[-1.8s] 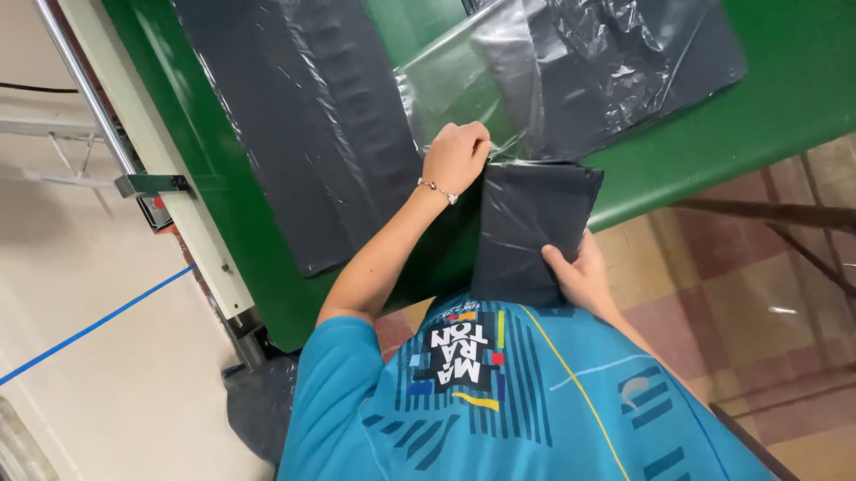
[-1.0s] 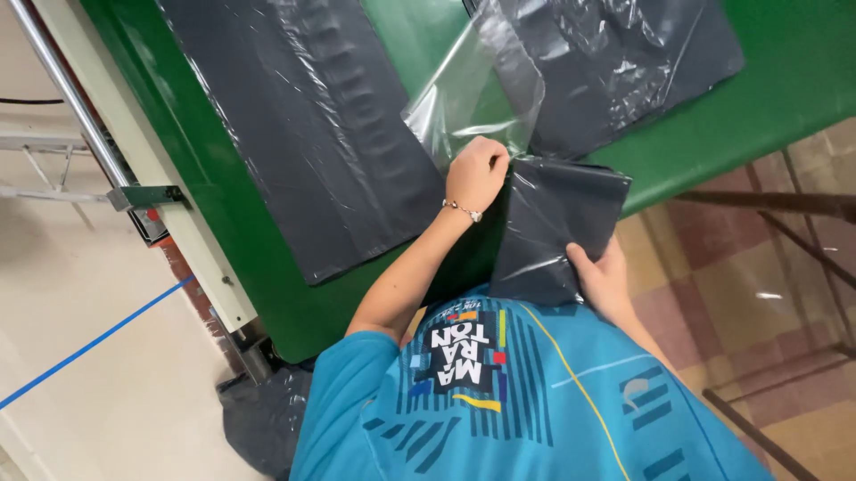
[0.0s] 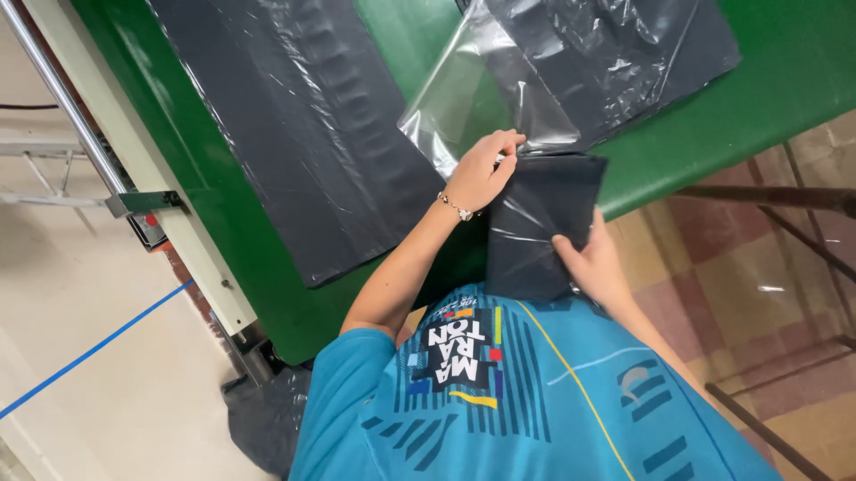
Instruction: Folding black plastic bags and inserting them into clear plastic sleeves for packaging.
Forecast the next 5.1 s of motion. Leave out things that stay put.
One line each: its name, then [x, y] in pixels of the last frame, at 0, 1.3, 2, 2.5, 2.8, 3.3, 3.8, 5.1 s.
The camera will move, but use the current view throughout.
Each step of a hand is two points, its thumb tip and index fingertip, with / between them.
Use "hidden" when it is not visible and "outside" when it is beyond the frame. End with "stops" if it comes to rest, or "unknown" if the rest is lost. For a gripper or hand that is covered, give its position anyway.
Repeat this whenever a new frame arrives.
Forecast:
folded black bag bundle: [542, 224] [530, 202] [635, 256] outside outside outside outside outside
clear plastic sleeve: [484, 96] [501, 122] [613, 236] outside outside outside outside outside
left hand: [514, 161]/[510, 160] [459, 174]/[448, 174] [511, 240]/[496, 240] outside outside outside outside outside
right hand: [560, 236]/[576, 201] [561, 151]/[563, 148] [714, 200]/[714, 226] outside outside outside outside outside

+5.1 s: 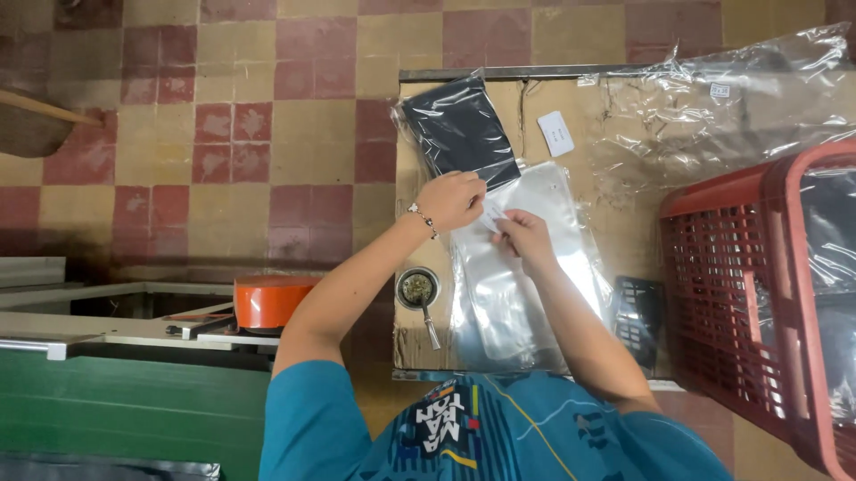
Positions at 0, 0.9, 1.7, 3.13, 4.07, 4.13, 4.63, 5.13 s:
folded black bag bundle: [461, 134] [462, 135] [570, 190] hidden hidden hidden hidden hidden
clear plastic sleeve: [459, 139] [465, 140] [578, 204] hidden hidden hidden hidden hidden
small white paper label: [492, 215] [485, 114] hidden hidden hidden hidden hidden hidden
stack of black plastic bags: [107, 472] [107, 472] [107, 472] [107, 472] outside outside outside [139, 460]
left hand: [479, 201]/[474, 202] [502, 208]/[488, 208] [602, 171]/[597, 185] outside outside outside outside outside
right hand: [497, 221]/[495, 219] [471, 165]/[487, 141] [590, 221]/[533, 222] unknown

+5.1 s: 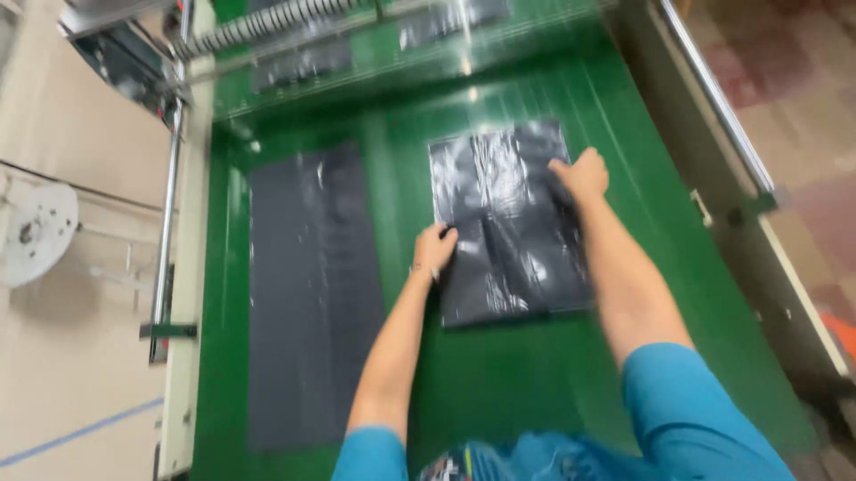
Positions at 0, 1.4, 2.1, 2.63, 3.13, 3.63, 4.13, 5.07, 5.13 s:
stack of black plastic bags: [511, 224] [522, 252] [511, 298] [559, 325] [513, 312] stops
stack of black plastic bags: [314, 294] [314, 294] [314, 294] [314, 294] [326, 276] [326, 272] [327, 281] [305, 299] [303, 305]
left hand: [459, 230]/[449, 225] [516, 248]/[507, 214] [524, 364]/[512, 355] [515, 291]/[503, 285] [397, 414]/[374, 371] [370, 371]/[373, 375] [269, 420]/[275, 410] [230, 434]/[247, 424] [221, 441]/[243, 427]
right hand: [551, 163]/[581, 158] [483, 231]/[484, 212] [523, 364]/[503, 336] [603, 358]/[594, 357] [412, 369]/[408, 361] [382, 352]/[372, 334] [402, 395]/[385, 389] [405, 295]/[439, 332] [410, 305]/[436, 343]

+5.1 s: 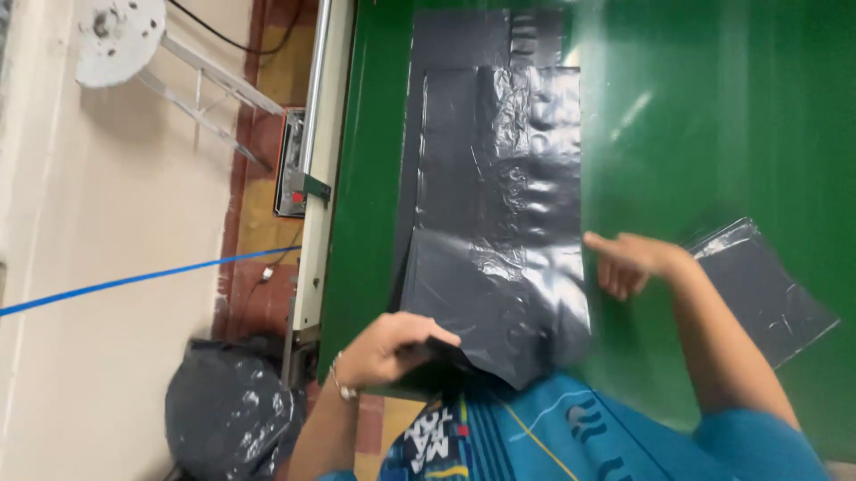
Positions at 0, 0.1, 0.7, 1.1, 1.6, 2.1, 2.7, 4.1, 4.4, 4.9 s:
stack of black plastic bags: [495, 214] [498, 223] [495, 236] [482, 188] [478, 179] [473, 192] [488, 216] [545, 265] [544, 282] [678, 350]
left hand: [439, 354]/[455, 346] [439, 362]/[459, 351] [412, 373]/[437, 368] [389, 335]/[419, 316] [396, 311]/[407, 300] [400, 312]/[405, 305] [449, 362]/[434, 326] [536, 300]/[545, 264] [570, 284]/[584, 268] [595, 191]/[597, 184]
right hand: [585, 235]/[605, 284] [585, 248]/[595, 294] [556, 105]/[562, 117] [539, 31]/[541, 28] [556, 168]/[559, 171] [523, 270]/[533, 277] [551, 304]/[578, 262] [630, 388]/[617, 372] [623, 387]/[620, 355] outside

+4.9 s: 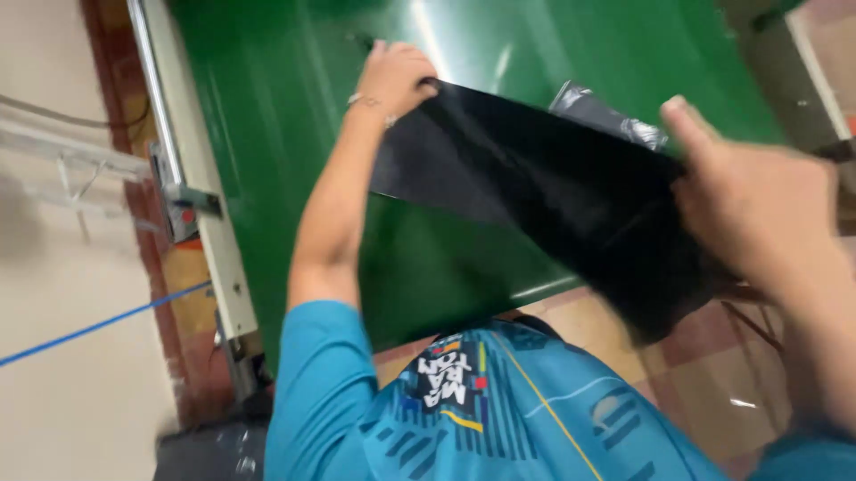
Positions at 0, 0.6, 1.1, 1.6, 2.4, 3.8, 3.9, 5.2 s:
stack of black plastic bags: [542, 180] [428, 182] [415, 185] [415, 178] [373, 138] [399, 176] stops
left hand: [433, 85]/[432, 78] [256, 51]/[267, 45] [420, 88]/[430, 72] [443, 279]/[430, 241] [350, 207]/[358, 206] [322, 188]/[326, 190] [322, 187]/[326, 189] [396, 257]/[381, 245]
right hand: [703, 181]/[680, 105] [600, 189]/[586, 144] [541, 236]/[545, 223] [551, 245]/[555, 235] [403, 78]/[408, 81] [484, 155]/[481, 157] [466, 152]/[460, 152] [423, 237]/[411, 201]

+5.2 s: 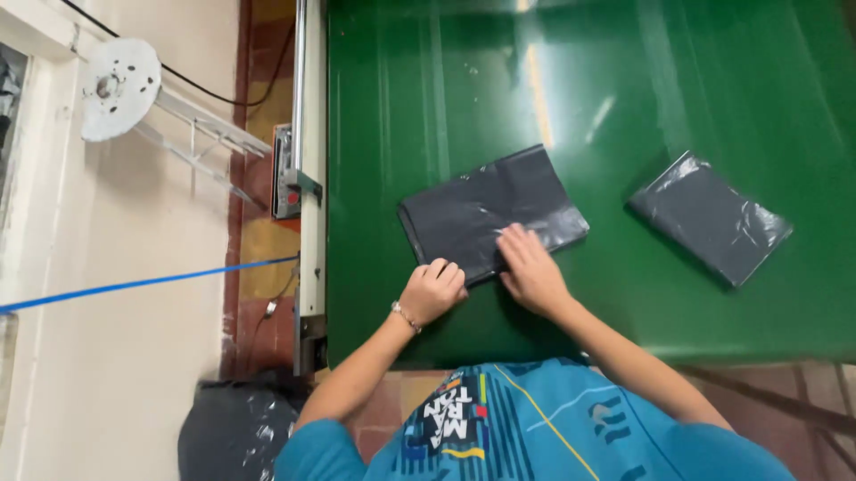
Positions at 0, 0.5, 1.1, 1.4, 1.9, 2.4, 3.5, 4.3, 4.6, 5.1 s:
stack of black plastic bags: [710, 219] [710, 219] [710, 219] [710, 219] [710, 219] [705, 239] outside outside outside outside
stack of black plastic bags: [492, 215] [497, 257] [521, 248] [532, 258] [579, 294] [720, 214] outside outside outside outside
left hand: [469, 288]/[457, 273] [474, 242]/[483, 259] [484, 219]/[470, 211] [497, 249]/[485, 245] [519, 265]/[518, 233] [684, 188]/[655, 188] outside outside outside outside
right hand: [500, 275]/[498, 239] [509, 321]/[492, 307] [559, 267]/[575, 254] [557, 257]/[563, 241] [616, 298]/[620, 284] [734, 215]/[743, 196] outside outside outside outside

